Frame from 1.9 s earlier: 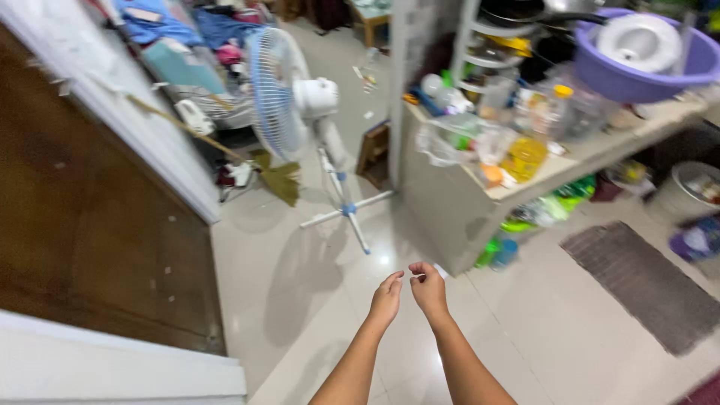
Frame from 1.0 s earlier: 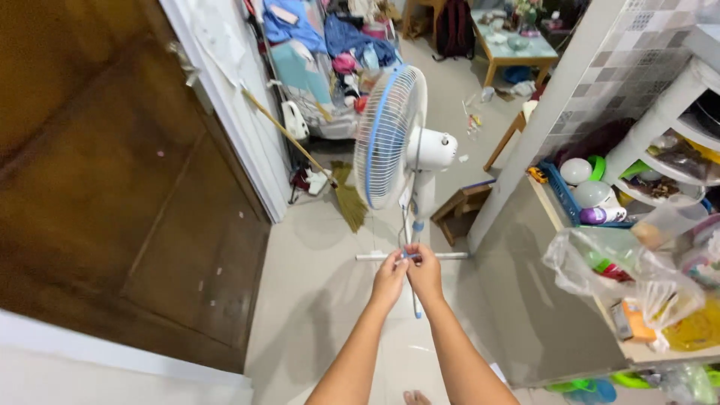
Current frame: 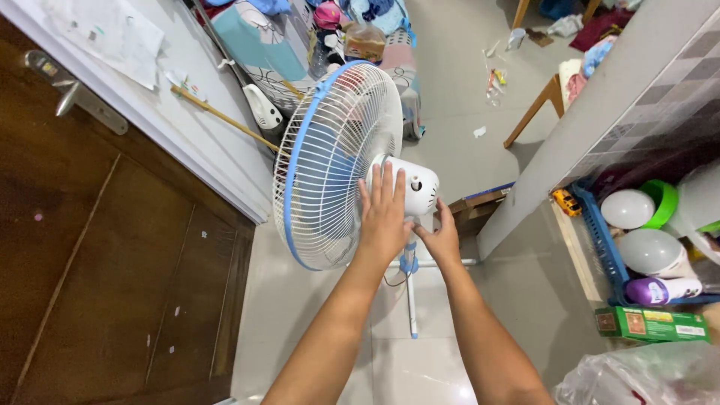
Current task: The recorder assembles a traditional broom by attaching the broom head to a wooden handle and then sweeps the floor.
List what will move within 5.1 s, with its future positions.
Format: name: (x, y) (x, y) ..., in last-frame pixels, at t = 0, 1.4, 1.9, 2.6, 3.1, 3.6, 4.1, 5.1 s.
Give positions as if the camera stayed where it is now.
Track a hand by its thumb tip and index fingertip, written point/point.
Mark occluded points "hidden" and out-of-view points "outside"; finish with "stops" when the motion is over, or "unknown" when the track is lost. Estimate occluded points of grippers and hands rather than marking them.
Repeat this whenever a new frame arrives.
white and blue pedestal fan: (382, 191) (370, 199) (368, 220) (305, 292) (227, 396) outside outside outside
left hand: (413, 225)/(400, 170) (398, 213)/(428, 182) (393, 239)/(417, 211) (335, 337)/(348, 290) outside/(267, 394) outside outside outside
right hand: (412, 225)/(440, 198) (399, 212)/(400, 201) (397, 235)/(403, 216) (345, 303)/(344, 268) (283, 378)/(270, 340) outside outside outside

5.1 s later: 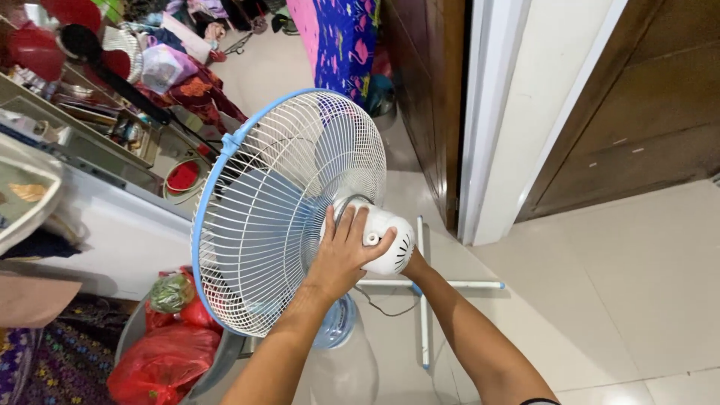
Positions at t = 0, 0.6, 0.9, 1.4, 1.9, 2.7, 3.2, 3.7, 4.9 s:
white and blue pedestal fan: (343, 234) (282, 214) (256, 210) (152, 184) (152, 184) hidden hidden hidden hidden
straw broom with bamboo handle: (616, 112) (616, 112) (616, 112) (616, 112) (616, 112) (616, 112) (616, 112) (616, 112) (578, 25)
left hand: (364, 257)/(395, 228) (301, 240)/(332, 201) (298, 254)/(303, 198) (273, 187)/(257, 149) (356, 142)/(354, 110) (493, 65)/(496, 37) (517, 5)/outside (536, 4)/outside (534, 18)/(532, 16)
right hand: (374, 256)/(373, 229) (324, 237)/(321, 210) (320, 232)/(324, 191) (298, 186)/(309, 158) (370, 145)/(391, 120) (505, 68)/(535, 43) (526, 8)/outside (544, 2)/outside (531, 33)/(546, 14)

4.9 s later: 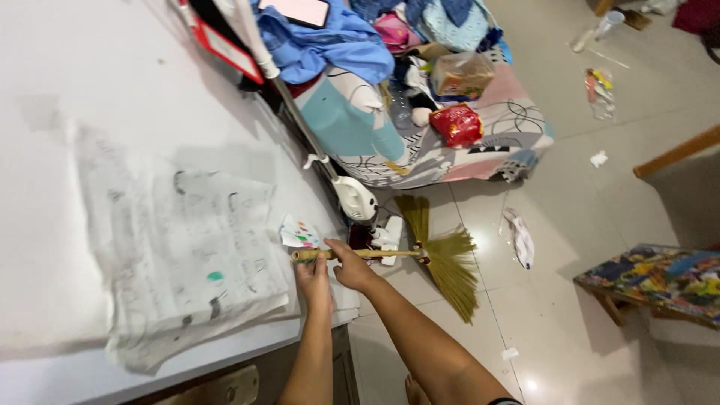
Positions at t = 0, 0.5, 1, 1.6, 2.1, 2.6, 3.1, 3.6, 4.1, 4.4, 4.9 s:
straw broom with bamboo handle: (388, 254) (417, 261) (596, 367) outside outside outside outside outside outside outside outside
left hand: (322, 255)/(314, 249) (382, 261)/(378, 256) outside outside outside outside outside outside outside outside outside
right hand: (337, 269)/(325, 239) (376, 262)/(372, 250) (561, 366)/(569, 359) outside outside outside outside outside outside outside (576, 404)/(575, 398)

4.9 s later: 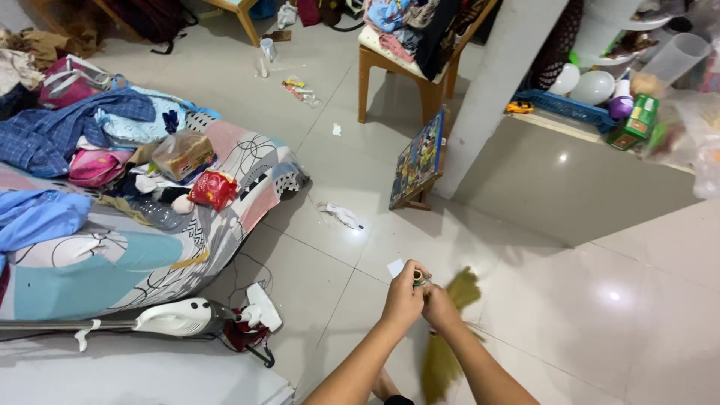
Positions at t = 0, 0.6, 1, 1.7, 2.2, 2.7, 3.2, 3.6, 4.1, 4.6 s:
straw broom with bamboo handle: (441, 309) (361, 236) (330, 203) (287, 125) (275, 193) (306, 152) (337, 141) (364, 148) (369, 143) (379, 155)
small folding table with cartoon top: (419, 163) (419, 163) (419, 163) (419, 163) (419, 163) (419, 163) (419, 163) (420, 156) (425, 170) (432, 184)
square white paper: (395, 268) (358, 223) (350, 203) (333, 165) (360, 192) stops
crumpled white sock: (343, 216) (343, 216) (343, 216) (296, 110) (335, 190) stops
left hand: (418, 287)/(423, 273) (348, 223)/(353, 213) (329, 173)/(332, 164) (271, 108)/(273, 97) (269, 151)/(269, 146) (312, 133)/(308, 125) (372, 131)/(371, 125) (403, 140)/(399, 135) (404, 139)/(400, 136) (417, 155)/(413, 152)
right hand: (419, 298)/(417, 294) (348, 233)/(347, 232) (331, 204)/(332, 196) (290, 150)/(291, 142) (274, 208)/(273, 200) (314, 171)/(315, 169) (381, 156)/(381, 144) (434, 169)/(441, 162) (435, 179)/(444, 170) (442, 193)/(446, 183)

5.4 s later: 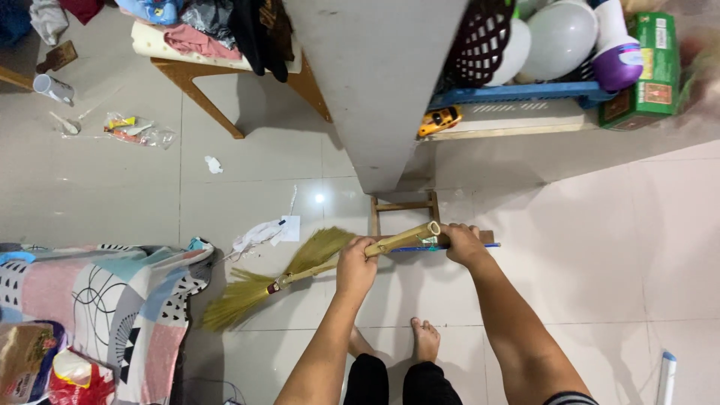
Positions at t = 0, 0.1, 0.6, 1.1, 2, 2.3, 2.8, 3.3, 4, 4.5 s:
straw broom with bamboo handle: (317, 270) (325, 275) (359, 280) (363, 278) (357, 288) (323, 307) outside outside outside outside
small folding table with cartoon top: (430, 234) (437, 236) (455, 223) (448, 218) (424, 210) stops
square white paper: (288, 228) (288, 228) (288, 228) (288, 228) (288, 228) (288, 228) (288, 228) (288, 228) (288, 228) (91, 237)
crumpled white sock: (258, 236) (258, 236) (258, 236) (258, 236) (258, 236) (258, 236) (258, 236) (258, 236) (258, 236) (4, 263)
left hand: (377, 251)/(376, 246) (382, 254)/(381, 248) (405, 254)/(402, 249) (412, 255)/(408, 251) (408, 263)/(405, 248) (373, 279)/(368, 257) outside outside outside outside
right hand: (455, 250)/(437, 235) (467, 250)/(447, 231) (481, 213)/(465, 199) (477, 203)/(468, 183) (425, 231)/(420, 212) (367, 276)/(365, 269) (231, 369)/(225, 363) outside (90, 377)/(87, 363) (46, 316)/(34, 306)

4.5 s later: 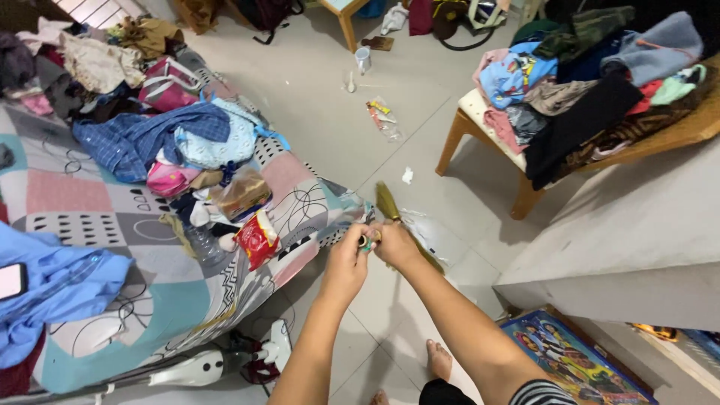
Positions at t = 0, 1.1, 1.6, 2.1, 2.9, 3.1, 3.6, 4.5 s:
straw broom with bamboo handle: (394, 231) (429, 225) (385, 175) (409, 218) (359, 151) (365, 148) (356, 138) (323, 108)
square white paper: (425, 231) (398, 228) hidden hidden hidden hidden hidden hidden
crumpled white sock: (414, 225) hidden hidden (365, 156) (353, 128) (361, 125) (351, 114) (318, 78)
crumpled white tissue: (407, 175) (407, 175) (407, 175) (407, 175) (384, 131) (389, 131) (357, 104) (330, 91)
left hand: (367, 245)/(368, 235) (389, 198)/(384, 195) (355, 158)/(353, 154) (354, 159)/(349, 156) (360, 152)/(357, 159) (362, 141)/(358, 150) (357, 129)/(354, 138) (301, 89)/(305, 101)
right hand: (371, 242)/(369, 232) (403, 220)/(404, 213) (368, 182)/(371, 175) (380, 203)/(384, 198) (341, 172)/(350, 171) (348, 170)/(352, 170) (341, 162)/(343, 162) (305, 118)/(303, 117)

